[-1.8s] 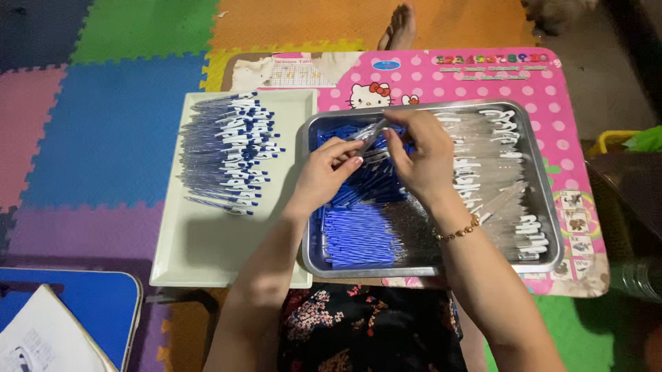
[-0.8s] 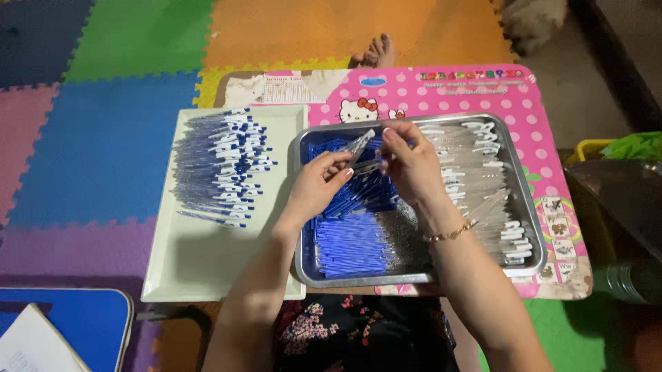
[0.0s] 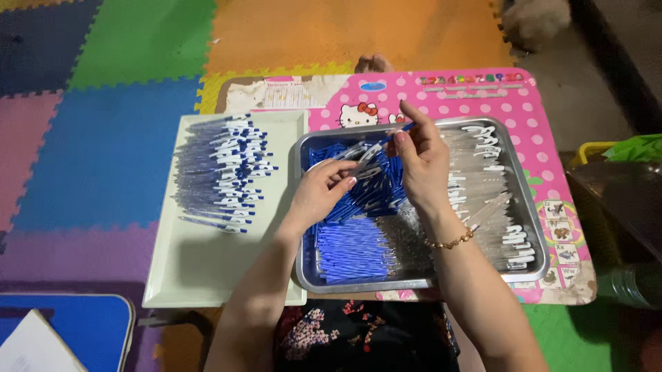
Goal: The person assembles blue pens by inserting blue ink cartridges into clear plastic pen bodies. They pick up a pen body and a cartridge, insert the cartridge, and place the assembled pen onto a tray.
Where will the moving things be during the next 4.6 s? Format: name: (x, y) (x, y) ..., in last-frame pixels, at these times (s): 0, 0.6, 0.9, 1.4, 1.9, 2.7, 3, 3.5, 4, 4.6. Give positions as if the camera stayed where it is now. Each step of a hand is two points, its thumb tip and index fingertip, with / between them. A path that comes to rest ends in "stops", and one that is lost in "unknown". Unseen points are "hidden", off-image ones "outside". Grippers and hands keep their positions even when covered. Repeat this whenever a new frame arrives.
clear pen body with white clip: (362, 160) (362, 163) (362, 161) (362, 162) (360, 164) (362, 162) (342, 163) (211, 166) hidden hidden
clear pen body with white clip: hidden hidden hidden hidden hidden hidden hidden (334, 160) (334, 160) (357, 167)
dark blue pen plunger: (398, 132) (397, 133) (394, 134) (385, 142) hidden hidden hidden hidden hidden hidden
left hand: (352, 181)/(358, 164) (353, 181)/(358, 165) (352, 180)/(357, 164) (353, 181)/(356, 164) (352, 182)/(355, 166) (354, 181)/(357, 165) (341, 172)/(343, 161) (205, 173)/(209, 167) (303, 169)/(307, 166) (350, 177)/(346, 172)
right hand: (400, 133)/(407, 106) (407, 130)/(411, 117) (408, 129)/(409, 120) (389, 137)/(391, 128) (379, 146)/(380, 141) (380, 143)/(381, 139) (390, 136)/(387, 138) (372, 164)/(372, 158) (368, 178)/(368, 173) (387, 213)/(394, 208)

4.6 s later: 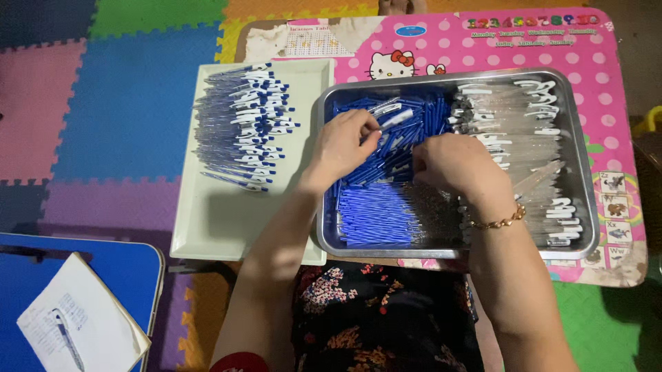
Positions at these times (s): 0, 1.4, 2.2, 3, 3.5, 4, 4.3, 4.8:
clear pen body with white clip: (387, 125) (371, 107) (382, 126) (382, 119) (378, 111) (368, 103) stops
left hand: (378, 136)/(374, 130) (369, 125)/(369, 104) (380, 135)/(381, 122) (379, 135)/(384, 122) (373, 125)/(383, 115) (364, 120)/(377, 108) stops
right hand: (417, 177)/(425, 173) (400, 138)/(404, 138) (422, 106)/(430, 105) (410, 112)/(411, 107) (420, 112)/(413, 93) (426, 173)/(417, 165) (420, 173)/(416, 170) (382, 206)/(379, 197)

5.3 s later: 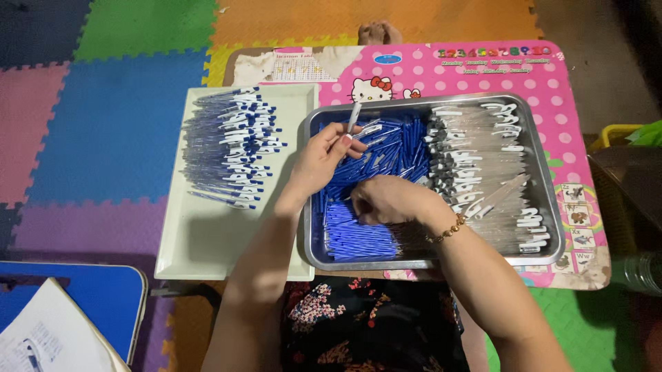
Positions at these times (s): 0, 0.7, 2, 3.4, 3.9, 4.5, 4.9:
clear pen body with white clip: (352, 123) (365, 141) (361, 136) (362, 143) (360, 138) (369, 143) (368, 141)
dark blue pen plunger: hidden hidden hidden (404, 117) (388, 128) (394, 128) (394, 124)
left hand: (348, 136)/(360, 128) (361, 149)/(370, 142) (357, 144)/(367, 138) (359, 149)/(369, 142) stops
right hand: (363, 221)/(360, 214) (421, 107)/(463, 78) (403, 165)/(400, 154) (403, 119)/(419, 100) (392, 127)/(393, 115) (406, 131)/(400, 126) (404, 115)/(414, 103)

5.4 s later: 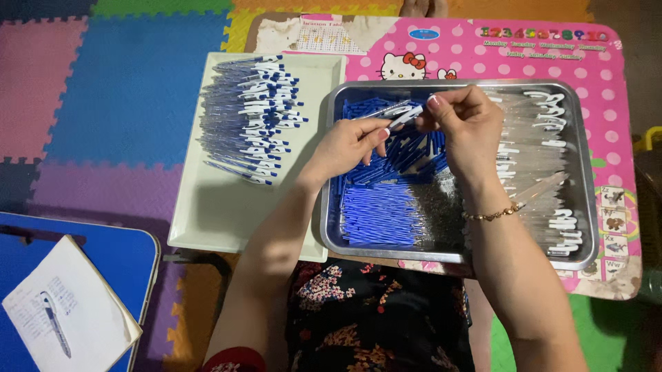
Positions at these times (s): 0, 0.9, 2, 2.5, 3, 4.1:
left hand: (385, 133)/(398, 124) (381, 134)/(396, 122) (383, 135)/(399, 121) (384, 134)/(399, 122) (360, 119)/(373, 112) (242, 103)/(236, 78)
right hand: (428, 96)/(434, 97) (432, 101)/(434, 101) (433, 98)/(437, 108) (432, 98)/(437, 109) (450, 81)/(451, 88) (408, 132)/(406, 129)

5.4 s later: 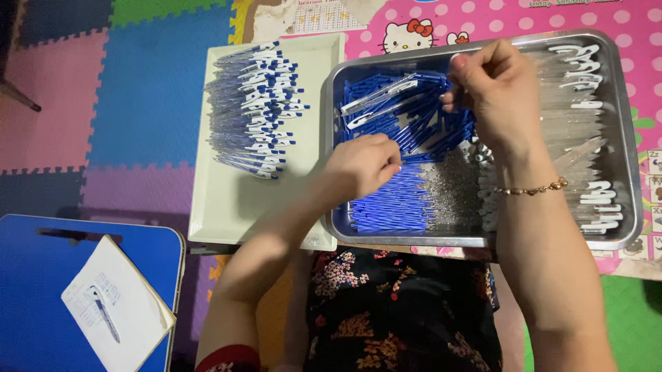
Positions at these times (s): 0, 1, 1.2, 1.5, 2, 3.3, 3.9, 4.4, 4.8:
clear pen body with white clip: (381, 112) hidden hidden hidden (396, 98) (411, 121) (412, 130) (411, 131) (404, 116)
thin blue ink cartridge: hidden (453, 70) (456, 78) hidden hidden (499, 124) (502, 147) (486, 116) (472, 114)
left hand: (397, 166)/(392, 170) (387, 99)/(388, 94) (394, 110)/(386, 102) (392, 103)/(387, 101) (391, 110)/(399, 80) (395, 132)/(401, 117) (398, 142)/(400, 131) (399, 142)/(400, 130) (393, 132)/(394, 123)
right hand: (453, 58)/(468, 69) (487, 34)/(505, 54) (493, 31)/(502, 51) (464, 52)/(471, 63) (427, 111)/(430, 117) (460, 100)/(469, 108) (458, 132)/(462, 141) (443, 101)/(448, 106) (424, 84)/(429, 83)

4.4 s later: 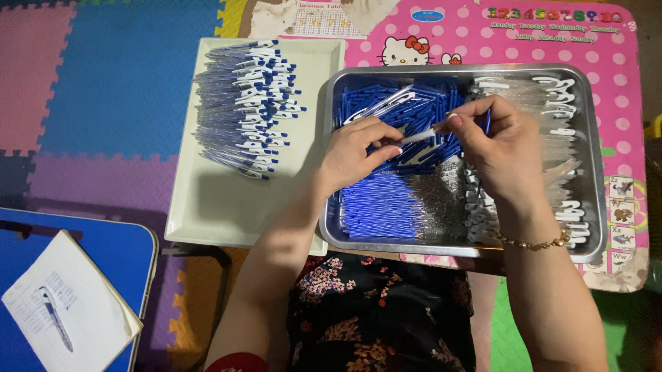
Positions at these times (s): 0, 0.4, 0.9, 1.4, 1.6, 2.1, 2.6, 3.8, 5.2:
clear pen body with white clip: (407, 141) (401, 126) (399, 125) (400, 122) (401, 121) (401, 123) (400, 124) (398, 119) (398, 117)
thin blue ink cartridge: (488, 132) (475, 129) (459, 125) (470, 89) (471, 88) (472, 87) (457, 85) hidden hidden
left hand: (398, 150)/(400, 139) (395, 140)/(396, 131) (390, 139)/(392, 130) (391, 140)/(393, 130) (391, 140)/(393, 130) (392, 141)/(394, 130) (394, 140)/(395, 130) (391, 138)/(392, 129) (385, 133)/(389, 119)
right hand: (449, 114)/(453, 119) (432, 97)/(436, 96) (485, 56)/(457, 71) (543, 51)/(499, 55) (549, 51)/(504, 54) (549, 56)/(506, 55) (458, 78)/(435, 82) (443, 91)/(438, 85) (450, 79)/(454, 72)

